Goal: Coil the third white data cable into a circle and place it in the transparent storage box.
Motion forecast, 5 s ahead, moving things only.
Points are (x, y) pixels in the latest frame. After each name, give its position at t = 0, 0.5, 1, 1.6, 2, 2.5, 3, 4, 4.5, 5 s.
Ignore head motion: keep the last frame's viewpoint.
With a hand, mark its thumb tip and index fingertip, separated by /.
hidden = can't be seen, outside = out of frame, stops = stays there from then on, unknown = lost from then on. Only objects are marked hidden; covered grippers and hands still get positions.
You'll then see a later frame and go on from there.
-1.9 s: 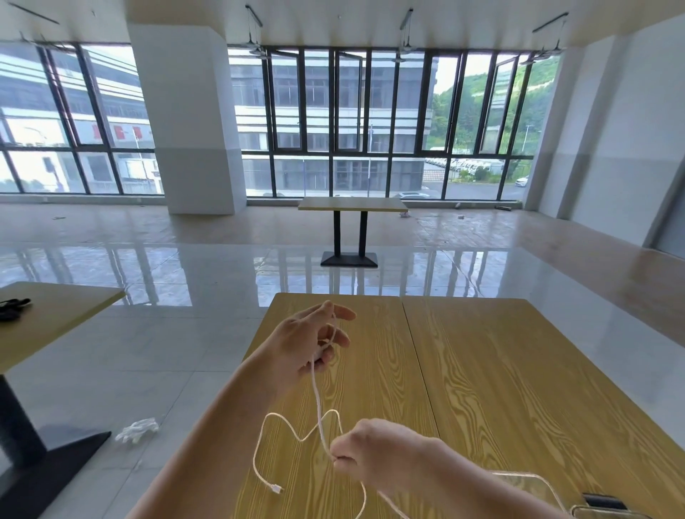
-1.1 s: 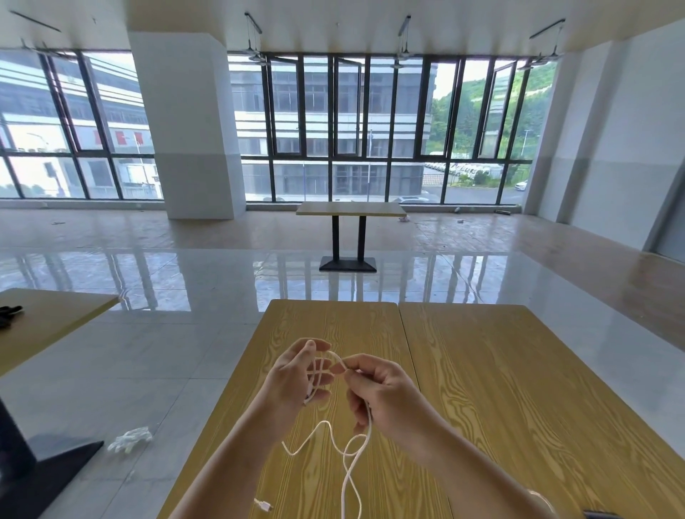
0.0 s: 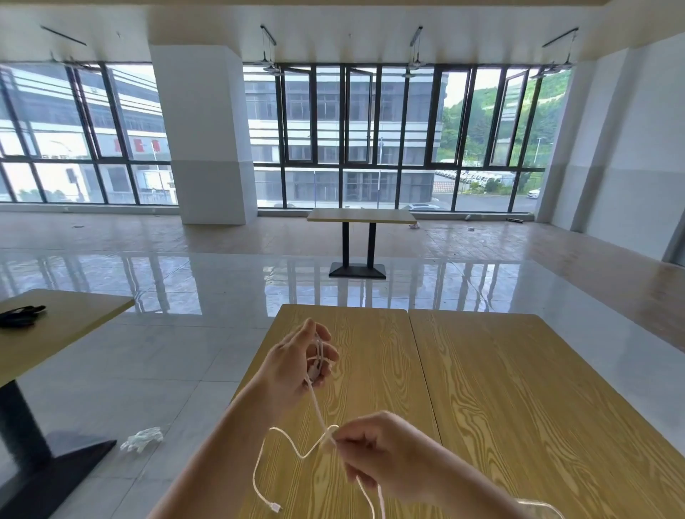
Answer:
white data cable: (322, 423) (329, 422) (364, 451) (361, 454) (361, 452) (312, 441) (317, 402) (329, 452) (330, 451) (300, 415)
left hand: (313, 321)/(332, 343) (318, 321)/(337, 341) (330, 345)/(342, 367) (352, 339)/(351, 371) (337, 348)/(346, 373) (265, 303)/(286, 321) (301, 341)/(317, 361) (313, 335)/(325, 367) (324, 349)/(320, 372) (267, 330)/(282, 348)
right hand: (335, 443)/(321, 457) (352, 431)/(368, 457) (353, 369)/(343, 383) (333, 383)/(330, 391) (327, 396)/(323, 400) (332, 476)/(324, 499) (347, 404)/(349, 423) (311, 386)/(307, 391) (310, 401)/(323, 397) (313, 431)/(304, 448)

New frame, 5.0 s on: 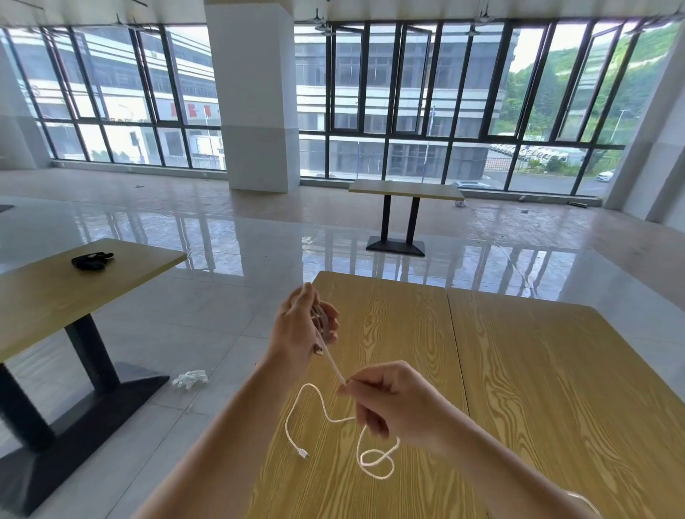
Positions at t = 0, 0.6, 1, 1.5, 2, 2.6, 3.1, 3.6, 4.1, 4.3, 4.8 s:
white data cable: (337, 370) (341, 357) (329, 341) (335, 340) (337, 345) (325, 362) (324, 357) (331, 363) (337, 366) (337, 366) (310, 348)
left hand: (309, 287)/(322, 305) (333, 289)/(346, 308) (325, 293)/(337, 313) (329, 286)/(347, 312) (339, 295)/(344, 319) (320, 270)/(332, 289) (335, 313)/(341, 332) (336, 321)/(342, 340) (340, 312)/(352, 339) (350, 323)/(351, 341) (306, 298)/(315, 310)
right hand: (349, 386)/(339, 400) (369, 364)/(369, 384) (363, 342)/(345, 341) (346, 333)/(336, 334) (339, 339)/(333, 352) (358, 401)/(360, 425) (358, 357)/(350, 372) (356, 360)/(331, 359) (341, 363)/(336, 369) (337, 366)/(337, 375) (340, 412)/(328, 428)

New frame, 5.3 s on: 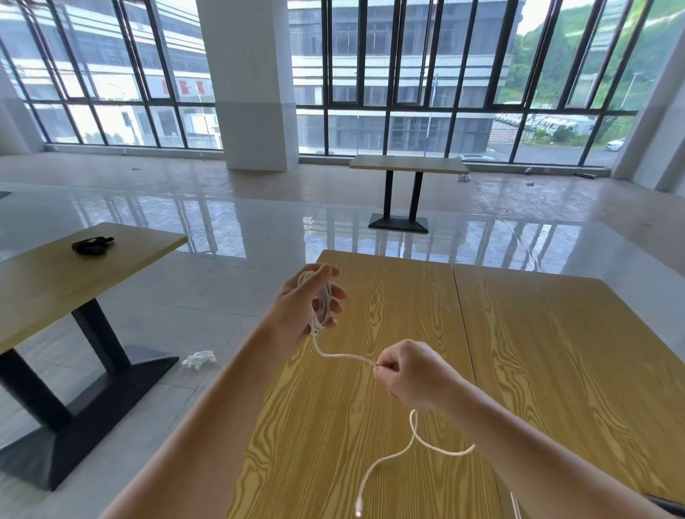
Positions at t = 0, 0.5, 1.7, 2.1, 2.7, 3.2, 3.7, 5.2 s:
white data cable: (320, 319) (336, 335) (341, 336) (322, 309) (338, 334) (344, 332) (343, 335) (339, 336)
left hand: (327, 269)/(340, 278) (336, 300)/(346, 314) (339, 301)/(345, 309) (322, 270)/(328, 277) (347, 311)/(349, 313) (353, 287)/(361, 306) (363, 314)/(361, 314) (354, 317)/(355, 316)
right hand: (378, 368)/(383, 389) (374, 321)/(361, 329) (355, 355)/(345, 367) (373, 397)/(371, 413) (382, 321)/(371, 328) (362, 328)/(350, 327) (350, 343)/(342, 344) (381, 320)/(363, 324)

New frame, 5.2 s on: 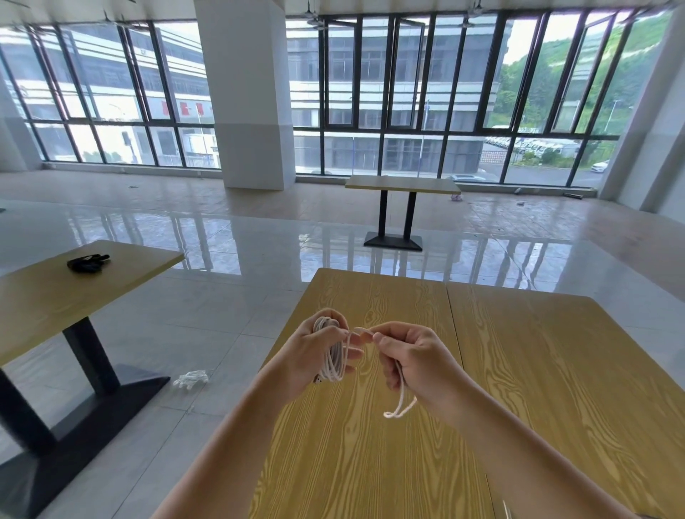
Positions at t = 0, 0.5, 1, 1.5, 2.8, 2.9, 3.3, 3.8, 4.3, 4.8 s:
white data cable: (334, 353) (334, 345) (342, 349) (315, 337) (352, 353) (352, 355) (348, 358) (339, 342) (357, 347) (353, 349)
left hand: (348, 334)/(349, 334) (342, 307)/(349, 323) (365, 319)/(361, 329) (316, 312)/(317, 308) (359, 314)/(369, 326) (361, 314)/(372, 329) (368, 330)/(359, 335) (339, 319)/(339, 314) (358, 324)/(362, 321) (355, 321)/(359, 324)
right hand: (375, 337)/(357, 341) (366, 345)/(345, 335) (348, 350)/(338, 345) (355, 377)/(339, 379) (370, 324)/(358, 329) (367, 325)/(355, 329) (356, 352)/(337, 350) (385, 372)/(376, 372) (370, 366)/(376, 352) (365, 379)/(354, 363)

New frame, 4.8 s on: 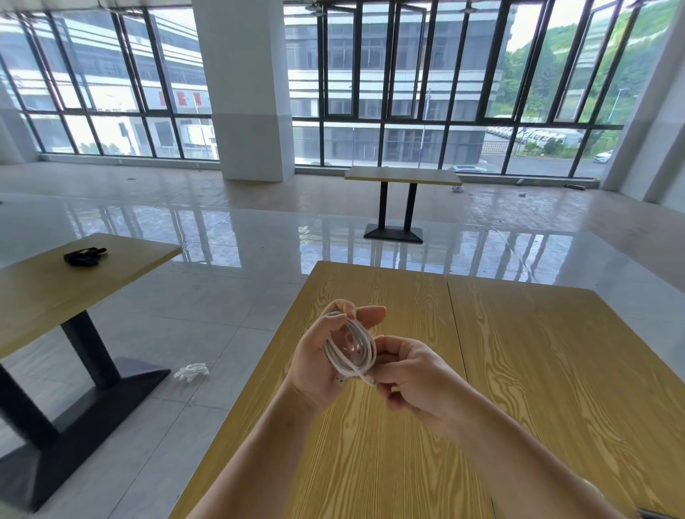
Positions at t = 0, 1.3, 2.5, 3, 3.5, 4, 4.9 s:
white data cable: (350, 347) (370, 368) (362, 418) (370, 430) (363, 400) (368, 403) (359, 403)
left hand: (351, 319)/(356, 322) (369, 353)/(385, 351) (345, 381)/(369, 388) (364, 414)/(367, 405) (353, 389)/(352, 388) (341, 385)/(340, 389) (348, 374)/(364, 381)
right hand: (362, 378)/(351, 361) (372, 355)/(379, 350) (362, 400)/(361, 391) (364, 405)/(363, 400) (391, 423)/(368, 386) (395, 409)/(389, 399) (387, 404)/(371, 389)

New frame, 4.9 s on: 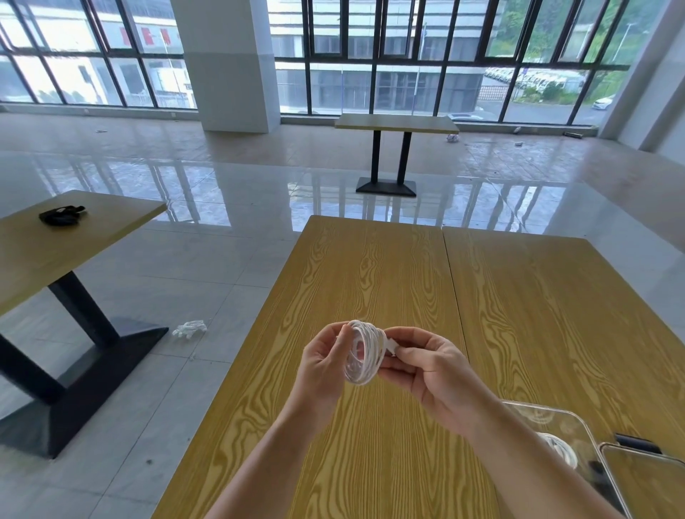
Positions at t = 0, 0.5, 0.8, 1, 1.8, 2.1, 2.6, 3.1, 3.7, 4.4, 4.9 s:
white data cable: (365, 352) (364, 356) (354, 361) (350, 366) (366, 368) (391, 388) (494, 445) (566, 487) outside outside outside
left hand: (353, 325)/(369, 331) (357, 321)/(359, 325) (320, 308)/(346, 328) (308, 304)/(331, 331) (346, 339)/(353, 345) (378, 360)/(380, 365) (486, 419)/(487, 418) (562, 461)/(562, 458) (526, 486)/(535, 506) (515, 509)/(525, 500) (520, 506)/(529, 494)
right hand: (393, 352)/(377, 338) (369, 341)/(366, 334) (365, 350)/(356, 348) (361, 359)/(354, 362) (381, 359)/(373, 355) (407, 383)/(403, 378) (511, 444)/(505, 437) (579, 484)/(575, 478) (559, 512)/(558, 507) outside outside

